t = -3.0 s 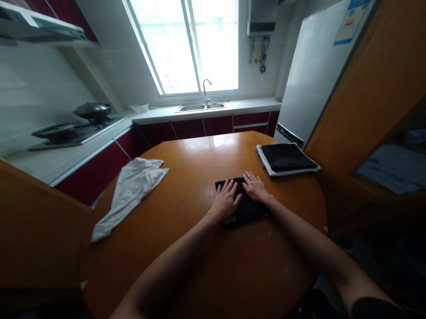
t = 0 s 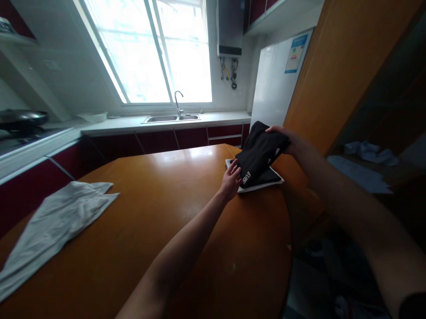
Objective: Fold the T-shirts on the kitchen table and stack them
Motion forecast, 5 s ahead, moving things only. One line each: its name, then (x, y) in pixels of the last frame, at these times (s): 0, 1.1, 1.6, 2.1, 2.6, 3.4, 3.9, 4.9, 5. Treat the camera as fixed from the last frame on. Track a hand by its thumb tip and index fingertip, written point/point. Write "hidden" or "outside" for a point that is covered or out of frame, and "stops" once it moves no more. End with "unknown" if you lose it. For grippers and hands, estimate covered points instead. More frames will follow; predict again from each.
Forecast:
black T-shirt with white logo: (260, 153) (255, 168) (255, 169) stops
left hand: (242, 168)/(238, 158) (242, 168)/(236, 161) (248, 163)/(247, 156) (254, 164)/(247, 158) (251, 162)/(247, 156) (184, 201)/(184, 191) (178, 220)/(178, 208) (170, 217)/(169, 204) (156, 210)/(154, 198)
right hand: (268, 130)/(266, 134) (266, 158)/(263, 157) (257, 157)/(256, 152) (256, 157)/(257, 153) (262, 167)/(264, 162) (202, 198)/(206, 186) (182, 215)/(186, 203) (185, 217)/(189, 206) (186, 217)/(189, 206)

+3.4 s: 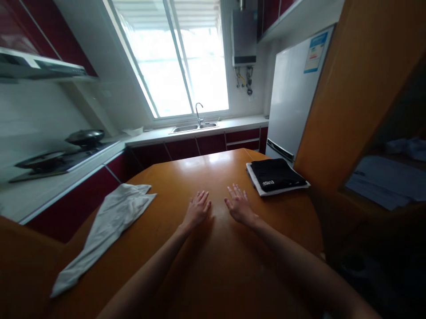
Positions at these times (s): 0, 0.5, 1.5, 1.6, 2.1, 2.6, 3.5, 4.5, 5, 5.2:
white T-shirt: (114, 217) (114, 217) (114, 217) (114, 217) (118, 219) (118, 221) (192, 208) (187, 215) (186, 219) (187, 225)
left hand: (209, 202)/(209, 194) (204, 220)/(204, 209) (198, 217)/(196, 205) (185, 210)/(183, 199) (138, 214)/(126, 212) (138, 216)/(130, 215) (208, 223)/(204, 219) (151, 205)/(148, 200) (160, 209)/(161, 213) (134, 221)/(137, 226)
right hand: (225, 200)/(228, 188) (208, 216)/(211, 204) (211, 217)/(213, 207) (211, 217)/(213, 207) (211, 217)/(214, 207) (211, 217)/(214, 207) (214, 209)/(214, 205) (205, 223)/(202, 217) (211, 224)/(202, 220) (220, 216)/(209, 214)

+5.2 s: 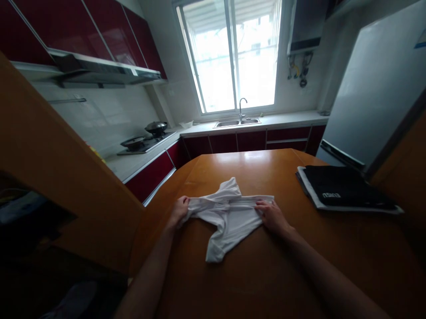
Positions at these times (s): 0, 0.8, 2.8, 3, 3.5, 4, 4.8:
white T-shirt: (230, 214) (223, 214) (226, 216) (232, 221) (237, 221) (236, 221) (240, 240)
left hand: (190, 198)/(191, 202) (202, 192)/(207, 191) (194, 223)/(192, 224) (194, 222)/(192, 221) (196, 218)/(195, 219) (194, 221)/(199, 215) (197, 207)/(197, 197)
right hand: (265, 214)/(253, 209) (246, 238)/(237, 229) (276, 236)/(275, 240) (303, 260)/(296, 263) (294, 257)/(287, 251) (281, 256)/(276, 239) (291, 206)/(287, 203)

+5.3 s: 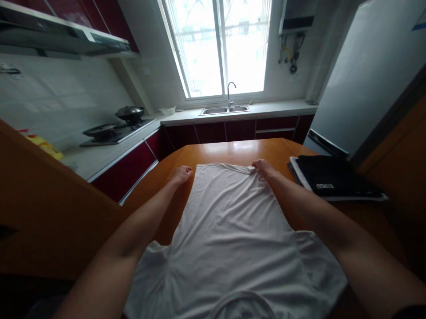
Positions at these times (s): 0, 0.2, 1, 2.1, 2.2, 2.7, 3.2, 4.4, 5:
white T-shirt: (230, 230) (229, 227) (232, 215) stops
left hand: (192, 172)/(193, 171) (195, 167)/(195, 166) (196, 159)/(194, 156) (218, 160)/(215, 154) (220, 165)/(218, 157) (214, 187)/(213, 176) (206, 229)/(205, 213) outside/(235, 280) (291, 253)/(292, 230)
right hand: (254, 168)/(251, 167) (250, 168)/(248, 165) (262, 152)/(263, 149) (245, 156)/(248, 152) (246, 158)/(248, 153) (262, 177)/(262, 169) (265, 216)/(264, 201) outside/(255, 284) (320, 221)/(322, 219)

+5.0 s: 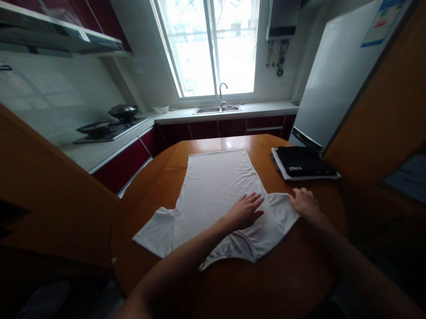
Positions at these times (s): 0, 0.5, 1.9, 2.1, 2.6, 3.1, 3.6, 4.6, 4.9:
left hand: (263, 214)/(265, 199) (271, 213)/(271, 199) (255, 212)/(258, 195) (260, 205)/(267, 197) (265, 212)/(269, 199) (268, 192)/(266, 193) (269, 200)/(275, 198) (254, 187)/(258, 180) (252, 188)/(259, 183)
right hand: (289, 195)/(292, 194) (288, 199)/(286, 197) (260, 196)/(262, 195) (265, 186)/(263, 188) (268, 235)/(271, 213) (267, 235)/(270, 212) (267, 235)/(270, 212) (261, 205)/(259, 191) (267, 204)/(265, 189)

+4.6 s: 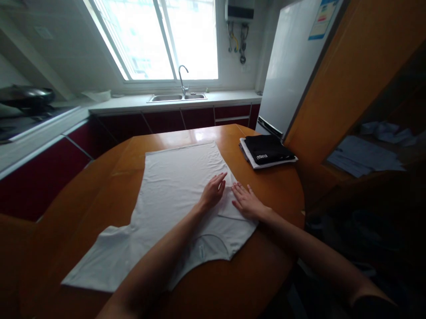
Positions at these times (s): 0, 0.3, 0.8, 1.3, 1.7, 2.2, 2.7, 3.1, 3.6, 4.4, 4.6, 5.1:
left hand: (224, 182)/(229, 174) (223, 184)/(229, 178) (220, 222)/(226, 215) (215, 210)/(221, 213) (221, 202)/(222, 200) (227, 188)/(229, 187) (235, 196)/(242, 181) (233, 200)/(233, 186) (227, 206)/(232, 188) (239, 200)/(244, 186) (239, 201)/(243, 187) (235, 194)/(239, 181)
right hand: (233, 200)/(231, 185) (239, 198)/(236, 183) (250, 199)/(243, 190) (247, 204)/(239, 194) (246, 208)/(237, 196) (256, 224)/(254, 216) (256, 222)/(255, 213) (257, 222)/(255, 209) (254, 229)/(246, 211) (258, 223)/(258, 200) (253, 228)/(251, 204) (256, 222)/(256, 200)

